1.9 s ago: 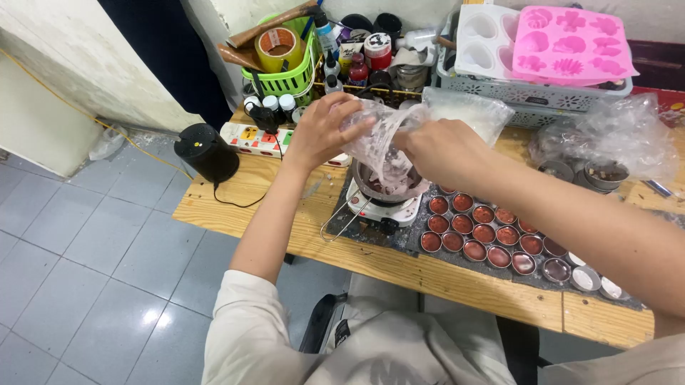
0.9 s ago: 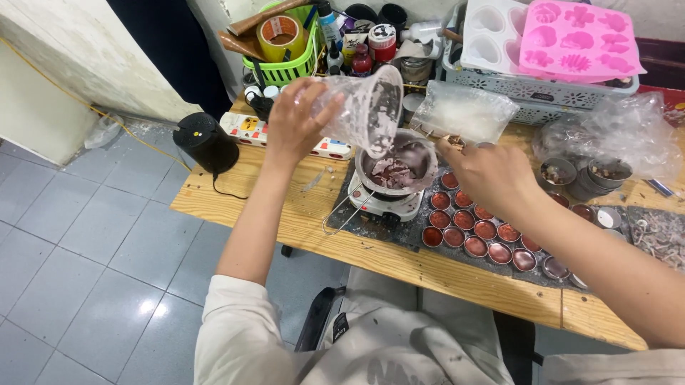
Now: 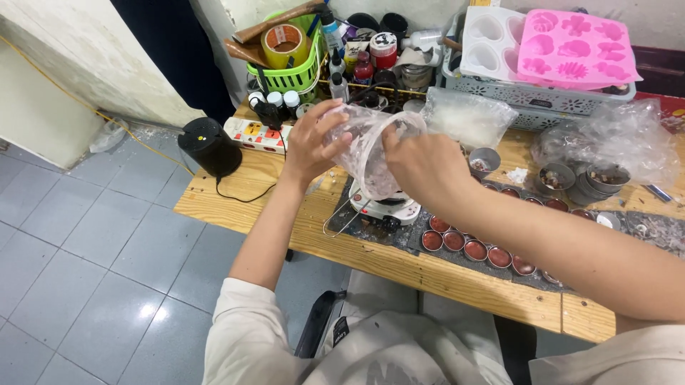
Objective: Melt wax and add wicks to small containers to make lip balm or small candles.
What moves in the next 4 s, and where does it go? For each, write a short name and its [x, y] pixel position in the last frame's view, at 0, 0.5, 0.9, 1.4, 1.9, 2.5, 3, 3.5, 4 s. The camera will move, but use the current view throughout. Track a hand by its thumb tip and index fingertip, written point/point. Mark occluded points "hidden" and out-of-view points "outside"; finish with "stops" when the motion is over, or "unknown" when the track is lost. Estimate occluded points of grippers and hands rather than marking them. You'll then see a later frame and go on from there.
clear plastic cup: [369, 148] [380, 146] [387, 142] [377, 137] [360, 123] [365, 125] [360, 81] [472, 56] [583, 93]
metal spoon: hidden hidden hidden [412, 154] [432, 147] [432, 145] [431, 166] [434, 201] [434, 201]
left hand: [357, 143]/[352, 135] [360, 134]/[372, 131] [369, 130]/[386, 135] [341, 115]/[379, 134] [318, 107]/[354, 116] [322, 116]/[356, 114] [352, 124]/[320, 70] [466, 108]/[432, 24] [559, 146]/[539, 82]
right hand: [407, 155]/[394, 123] [398, 153]/[389, 147] [409, 153]/[411, 152] [436, 173]/[415, 149] [473, 170]/[448, 145] [473, 165]/[449, 140] [454, 181]/[448, 158] [563, 122]/[557, 102] outside/[649, 90]

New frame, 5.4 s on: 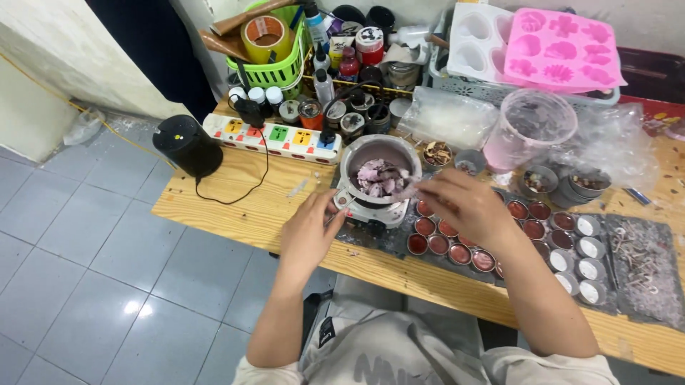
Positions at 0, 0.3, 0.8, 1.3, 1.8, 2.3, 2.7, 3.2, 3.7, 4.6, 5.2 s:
metal spoon: [412, 187] [404, 176] [406, 180] [403, 190] [405, 189] [403, 181] [403, 190] [404, 181] [407, 178] [397, 191] [399, 172]
right hand: [423, 203]/[414, 186] [412, 186]/[403, 173] [402, 187]/[398, 177] [409, 192]/[403, 182] [407, 187]/[402, 182] [403, 184]/[399, 179] [407, 187]/[402, 184] [407, 181]/[402, 178] [409, 185]/[407, 180] [401, 186]/[397, 184] [399, 176]/[398, 172]

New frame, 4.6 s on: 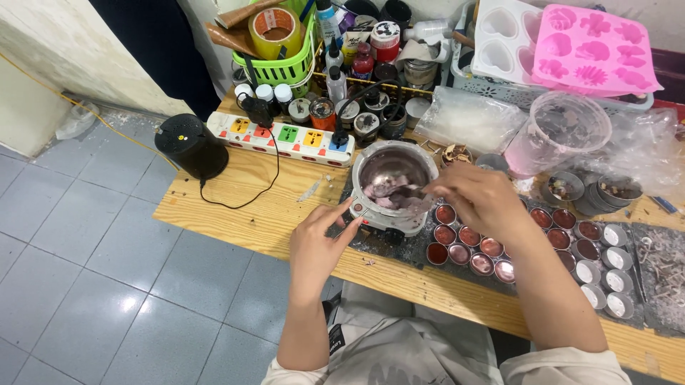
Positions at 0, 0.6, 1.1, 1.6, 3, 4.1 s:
metal spoon: [422, 191] [424, 172] [430, 180] [416, 184] [425, 192] [417, 187]
right hand: [435, 191]/[431, 188] [432, 179]/[431, 174] [451, 183]/[445, 179] [424, 185]/[421, 180] [437, 185]/[438, 183] [426, 188]/[423, 186]

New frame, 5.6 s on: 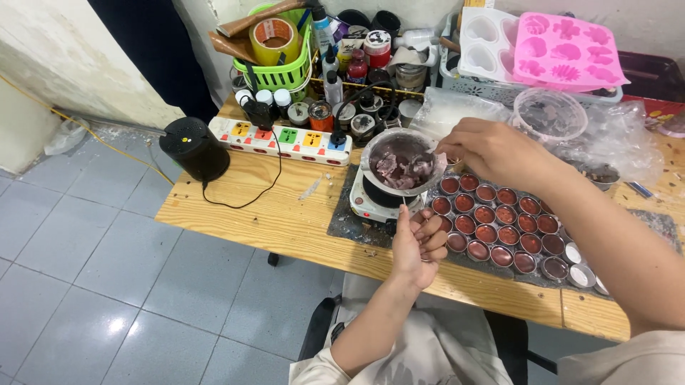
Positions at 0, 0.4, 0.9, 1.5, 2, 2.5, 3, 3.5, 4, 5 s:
metal spoon: [433, 156] [464, 123] [470, 145] [469, 154] [473, 137] [467, 131] [469, 150] [465, 162] [419, 161] [396, 160]
small metal melting pot with wire handle: [402, 161] [396, 159] [393, 160] [393, 162] [395, 160] [391, 163] stops
left hand: [402, 204]/[424, 218] [385, 201]/[404, 217] [387, 201]/[404, 217] [398, 203]/[420, 216] [403, 201]/[426, 213] [382, 205]/[399, 219] [383, 205]/[402, 220] [395, 204]/[418, 216] stops
right hand: [454, 153]/[441, 148] [506, 118]/[491, 123] [517, 133]/[499, 140] [513, 150]/[495, 153] [518, 139]/[500, 139] [516, 126]/[499, 131] [520, 140]/[500, 146] [515, 157]/[496, 162] [431, 158]/[427, 151] [413, 170]/[400, 160]

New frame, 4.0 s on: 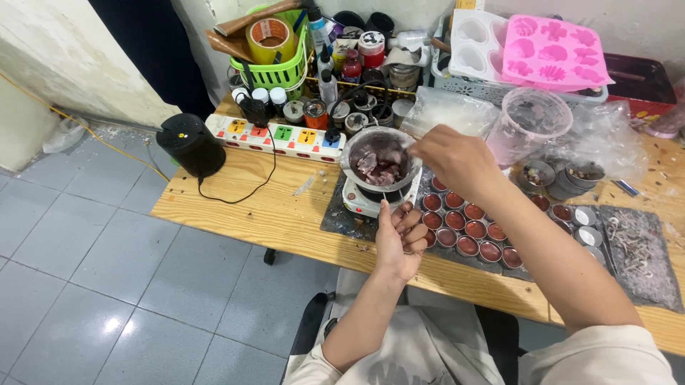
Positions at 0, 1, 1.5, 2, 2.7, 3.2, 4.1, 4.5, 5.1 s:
metal spoon: [408, 156] [386, 156] [415, 159] [416, 152] [416, 158] [417, 158] [427, 141] [419, 147] [434, 149]
left hand: [383, 199]/[405, 211] [384, 198]/[405, 211] [381, 198]/[400, 213] [378, 201]/[390, 214] [381, 221]/[377, 218] [380, 221]/[376, 218] [380, 219]/[374, 214] stops
right hand: [420, 153]/[415, 146] [403, 166]/[389, 156] [430, 139]/[422, 146] [430, 150]/[423, 149] [432, 146]/[431, 148] [435, 141]/[426, 150] [455, 130]/[440, 138] [433, 161]/[427, 153] [461, 126]/[450, 139]

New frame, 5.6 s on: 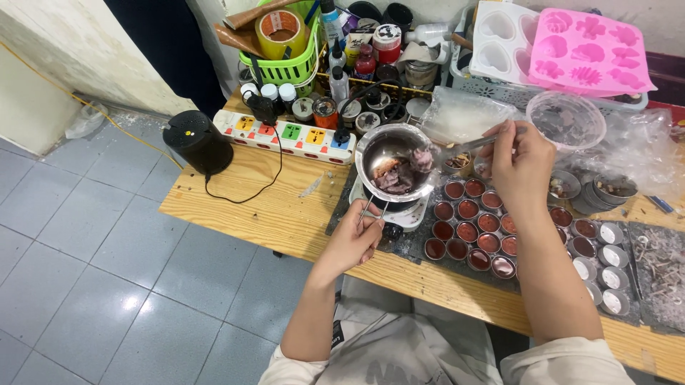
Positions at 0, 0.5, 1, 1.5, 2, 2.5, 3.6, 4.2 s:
metal spoon: [462, 148] [433, 161] [431, 165] [437, 166] [440, 151] [439, 162] [422, 174] [412, 180]
left hand: [383, 224]/[379, 217] [385, 226]/[384, 216] [378, 229]/[376, 204] [375, 236]/[365, 218] [373, 236]/[367, 212] [369, 232]/[365, 202] [369, 230]/[364, 197] [365, 230]/[361, 197]
right hand: [504, 123]/[490, 137] [444, 172]/[442, 164] [443, 177]/[438, 168] [452, 149]/[446, 157] [470, 139]/[455, 146] [452, 174]/[448, 166] [436, 190]/[426, 179] [427, 186]/[425, 179]

